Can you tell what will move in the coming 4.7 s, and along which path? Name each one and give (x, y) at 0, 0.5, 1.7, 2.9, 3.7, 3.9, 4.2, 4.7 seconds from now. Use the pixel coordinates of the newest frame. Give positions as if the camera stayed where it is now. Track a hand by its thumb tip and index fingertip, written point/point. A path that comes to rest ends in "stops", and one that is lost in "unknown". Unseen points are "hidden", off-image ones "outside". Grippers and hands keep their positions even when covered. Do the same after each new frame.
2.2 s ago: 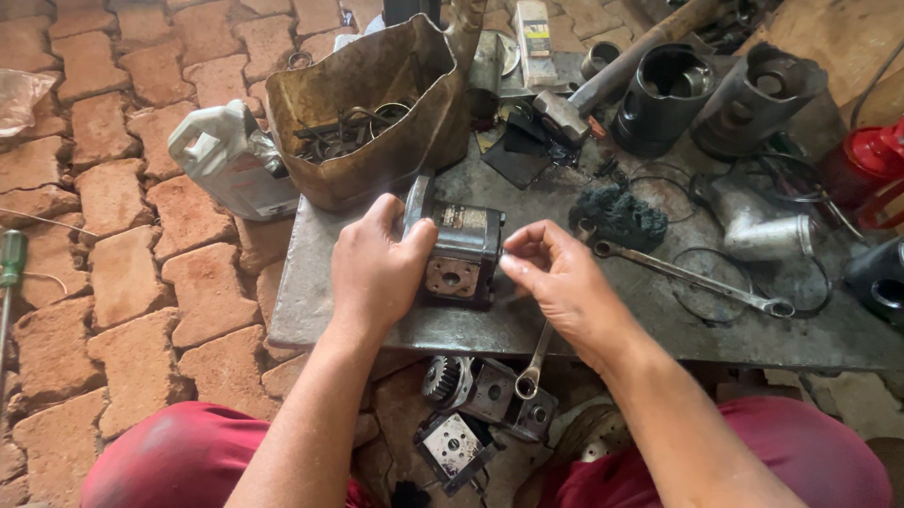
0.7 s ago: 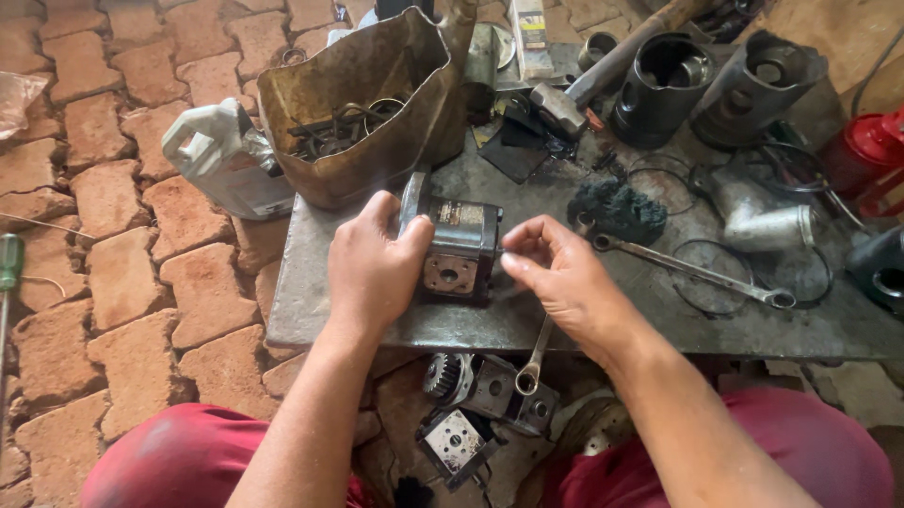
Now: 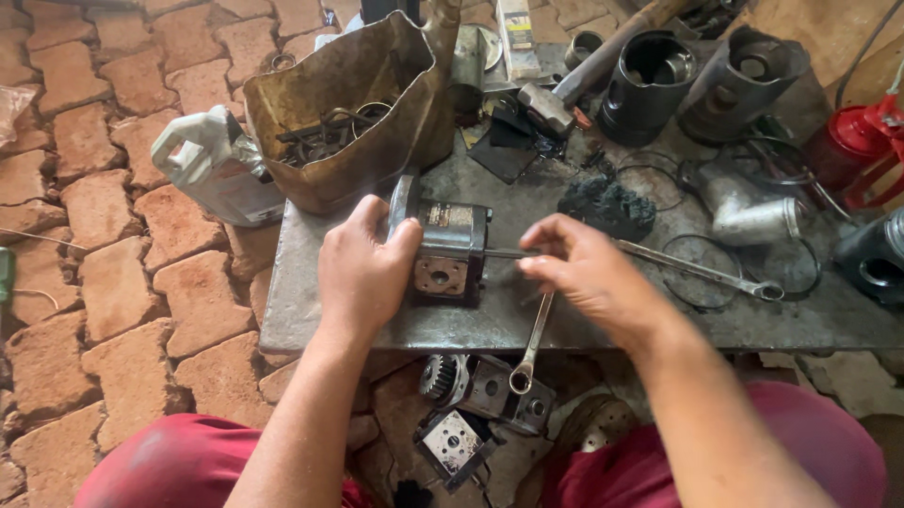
long dark bolt: (514, 254) (617, 279) (623, 259) stops
right hand: (525, 267)/(524, 250) (643, 291)/(651, 277) (488, 210)/(483, 213) (494, 210)/(489, 212) (494, 209)/(489, 213) (497, 209)/(494, 210) (494, 216)/(489, 213) (496, 218)/(493, 207)

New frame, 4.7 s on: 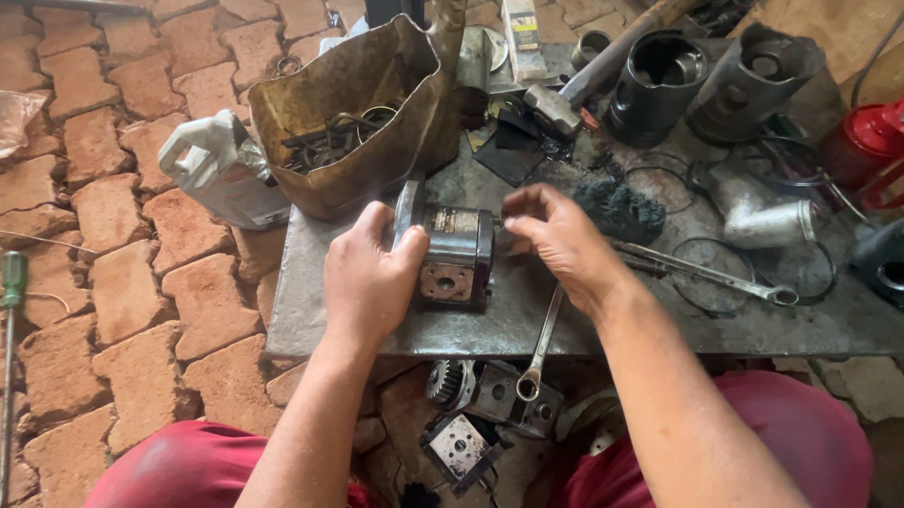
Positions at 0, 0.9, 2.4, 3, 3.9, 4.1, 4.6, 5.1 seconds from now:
long dark bolt: (501, 222) (691, 236) (637, 282) stops
left hand: (416, 228)/(398, 229) (415, 225)/(396, 230) (415, 226)/(398, 226) (414, 227)/(397, 229) (416, 225)/(398, 225) (414, 224)/(396, 227) (416, 226)/(396, 226) (465, 243)/(376, 172)
right hand: (503, 221)/(499, 210) (669, 238)/(684, 224) (489, 306)/(496, 298) (487, 310)/(493, 298) (487, 304)/(493, 300) (487, 305)/(490, 293) (497, 314)/(500, 293) (489, 301)/(492, 296)

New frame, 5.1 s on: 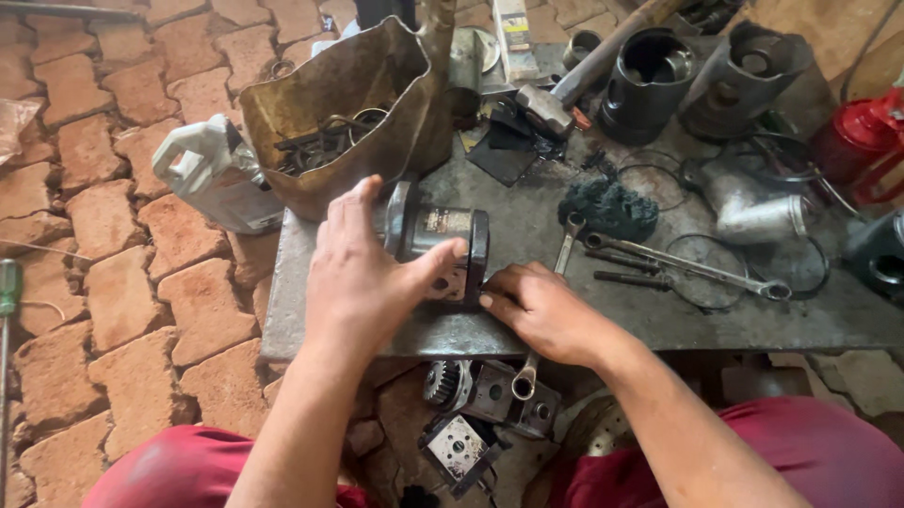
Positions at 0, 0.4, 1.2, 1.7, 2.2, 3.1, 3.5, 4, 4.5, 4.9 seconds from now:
left hand: (459, 243)/(369, 174) (479, 265)/(423, 193) (479, 266)/(427, 219) stops
right hand: (485, 301)/(488, 296) (480, 307)/(483, 297) (481, 312)/(486, 288) (480, 305)/(482, 288) (479, 307)/(487, 292) (480, 320)/(490, 296) stops

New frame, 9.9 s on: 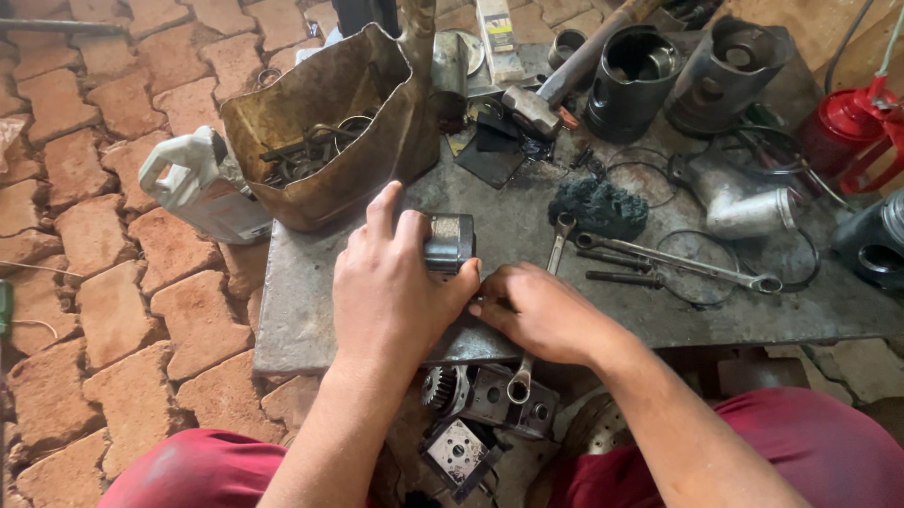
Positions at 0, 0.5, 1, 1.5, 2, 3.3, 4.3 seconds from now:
metal hydraulic gear pump: (439, 248) (438, 248) (437, 249) (437, 249) (439, 248) (431, 251) (419, 277)
long dark bolt: (479, 299) (482, 301) (480, 303) (491, 303) (615, 288) (631, 287) (631, 287)
left hand: (469, 270)/(419, 231) (471, 270)/(418, 230) (471, 270)/(418, 233) (469, 267)/(418, 230) (467, 267)/(416, 232) (463, 280)/(414, 243) (463, 318)/(408, 286)
right hand: (473, 315)/(486, 302) (474, 319)/(486, 294) (484, 320)/(495, 292) (500, 317)/(509, 300) (637, 299)/(639, 269) (475, 276)/(481, 256) (488, 276)/(477, 249)

